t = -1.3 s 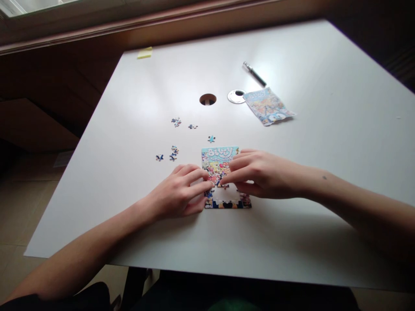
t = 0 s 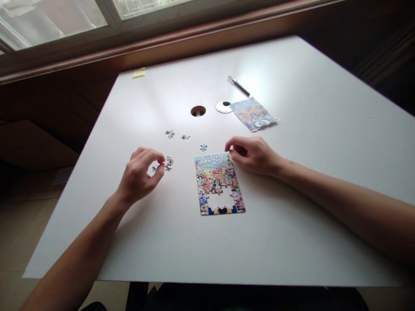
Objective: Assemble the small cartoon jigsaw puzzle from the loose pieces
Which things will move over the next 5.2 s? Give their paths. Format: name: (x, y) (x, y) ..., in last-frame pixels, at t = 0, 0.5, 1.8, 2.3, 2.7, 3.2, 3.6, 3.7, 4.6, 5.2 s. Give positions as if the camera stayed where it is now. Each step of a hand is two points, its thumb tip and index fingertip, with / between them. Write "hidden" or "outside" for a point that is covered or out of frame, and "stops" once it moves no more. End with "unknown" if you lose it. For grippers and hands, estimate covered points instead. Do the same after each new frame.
blue multicolored puzzle piece: (170, 160) (170, 160) (186, 169) (193, 178) (230, 191) stops
left hand: (164, 165)/(166, 165) (158, 165)/(162, 162) (180, 175)/(185, 175) (188, 179)/(191, 180) (227, 193)/(231, 193) (228, 191)/(231, 191) (224, 193)/(231, 191) (223, 193)/(231, 190) (191, 172)/(197, 172) (151, 170)/(157, 169)
right hand: (236, 154)/(229, 153) (233, 153)/(237, 153) (233, 155)/(236, 153) (234, 155)/(235, 154) (233, 169)/(233, 167) (231, 172)/(231, 170) (231, 172)/(231, 170) (230, 173)/(231, 170) (232, 172)/(233, 170) (234, 150)/(240, 155)

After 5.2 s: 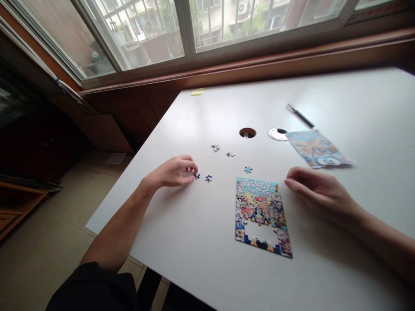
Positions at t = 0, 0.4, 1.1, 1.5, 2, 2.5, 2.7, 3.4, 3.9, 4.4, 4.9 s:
turquoise puzzle piece: (248, 170) (248, 170) (248, 170) (248, 170) (248, 170) (248, 170) (245, 168) (235, 172) (235, 172) (246, 174) (246, 175)
left hand: (193, 176)/(198, 176) (196, 178)/(199, 178) (210, 164)/(220, 159) (225, 159)/(230, 158) (216, 148)/(219, 147) (241, 167)/(246, 164) (244, 170)/(248, 169) (231, 172)/(235, 173) (231, 172)/(236, 169) (241, 174)/(243, 164) (241, 176)/(244, 168)

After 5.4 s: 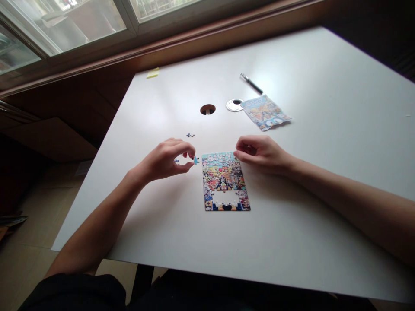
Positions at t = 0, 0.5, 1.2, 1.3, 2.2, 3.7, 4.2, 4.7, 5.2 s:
dark blue puzzle piece: (166, 165) (166, 165) (166, 165) (166, 165) (166, 165) (214, 180) (216, 178) (215, 181) (216, 183)
purple and white puzzle piece: hidden (177, 142) (177, 142) (177, 142) (169, 150) stops
left hand: (191, 162)/(194, 159) (183, 165)/(188, 164) (160, 152)/(168, 148) (163, 153)/(172, 144) (159, 151)/(165, 152) (210, 185)/(213, 180) (215, 186)/(214, 176) (209, 183)/(218, 179) (213, 181)/(206, 172)
right hand: (235, 154)/(243, 157) (235, 154)/(243, 157) (234, 157)/(242, 158) (235, 157)/(243, 158) (235, 154)/(243, 157) (223, 182)/(225, 180) (222, 179)/(220, 178) (223, 182)/(220, 177) (221, 187)/(219, 183)

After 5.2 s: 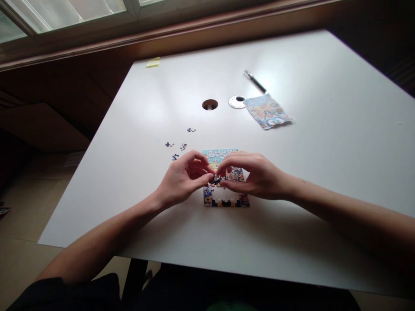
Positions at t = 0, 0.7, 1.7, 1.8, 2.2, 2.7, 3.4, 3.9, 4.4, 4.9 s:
dark blue puzzle piece: (217, 179) (214, 189) (217, 187) (217, 187) (217, 188) (217, 188) (217, 184) stops
pink and blue puzzle piece: (184, 147) (184, 147) (184, 147) (184, 147) (184, 147) (184, 147) (184, 147) (184, 147) (182, 146) (171, 139)
left hand: (215, 177)/(208, 168) (204, 190)/(211, 192) (205, 199)/(214, 193) (205, 199)/(215, 194) (205, 205)/(214, 196) (207, 205)/(214, 194) (162, 143)/(162, 145) (182, 149)/(184, 142) (184, 145)/(185, 143) (173, 140)/(171, 133)
right hand: (223, 183)/(221, 179) (224, 191)/(222, 190) (228, 184)/(221, 186) (228, 185)/(218, 191) (233, 189)/(222, 196) (236, 193)/(228, 197) (243, 144)/(240, 144) stops

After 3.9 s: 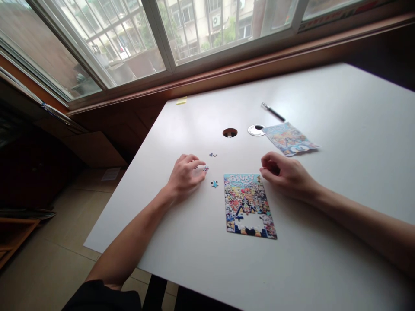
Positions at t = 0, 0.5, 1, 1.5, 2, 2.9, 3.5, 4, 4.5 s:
pink and blue puzzle piece: (206, 169) (205, 169) (196, 163) (243, 181) (245, 187) (247, 217) (249, 217) (248, 216) (245, 213)
left hand: (205, 172)/(206, 166) (208, 169)/(208, 167) (198, 164)/(196, 158) (244, 188)/(243, 180) (244, 195)/(243, 187) (232, 221)/(243, 222) (233, 227)/(247, 221) (232, 227)/(247, 220) (235, 235)/(244, 215)
right hand: (262, 170)/(265, 169) (263, 169)/(265, 168) (263, 170)/(263, 169) (250, 188)/(248, 188) (253, 189)/(252, 190) (259, 216)/(258, 217) (258, 215)/(256, 217) (261, 218)/(258, 220) (260, 222)/(250, 219)

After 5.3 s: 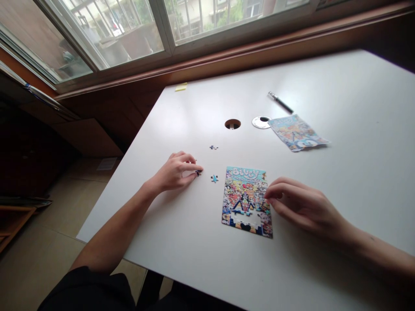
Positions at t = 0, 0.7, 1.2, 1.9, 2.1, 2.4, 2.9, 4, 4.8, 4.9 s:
navy and white puzzle piece: (198, 173) (238, 195) (262, 204) (268, 205) (267, 205) (261, 210) (258, 210) (255, 207) stops
left hand: (195, 174)/(203, 172) (239, 194)/(236, 190) (264, 206)/(251, 201) (236, 207)/(248, 206) (238, 203)/(247, 202) stops
right hand: (273, 201)/(268, 200) (267, 208)/(265, 205) (267, 209)/(266, 204) (270, 203)/(269, 198) (268, 203)/(267, 199) (264, 210)/(263, 207) (262, 209)/(261, 207) (272, 207)/(258, 210) stops

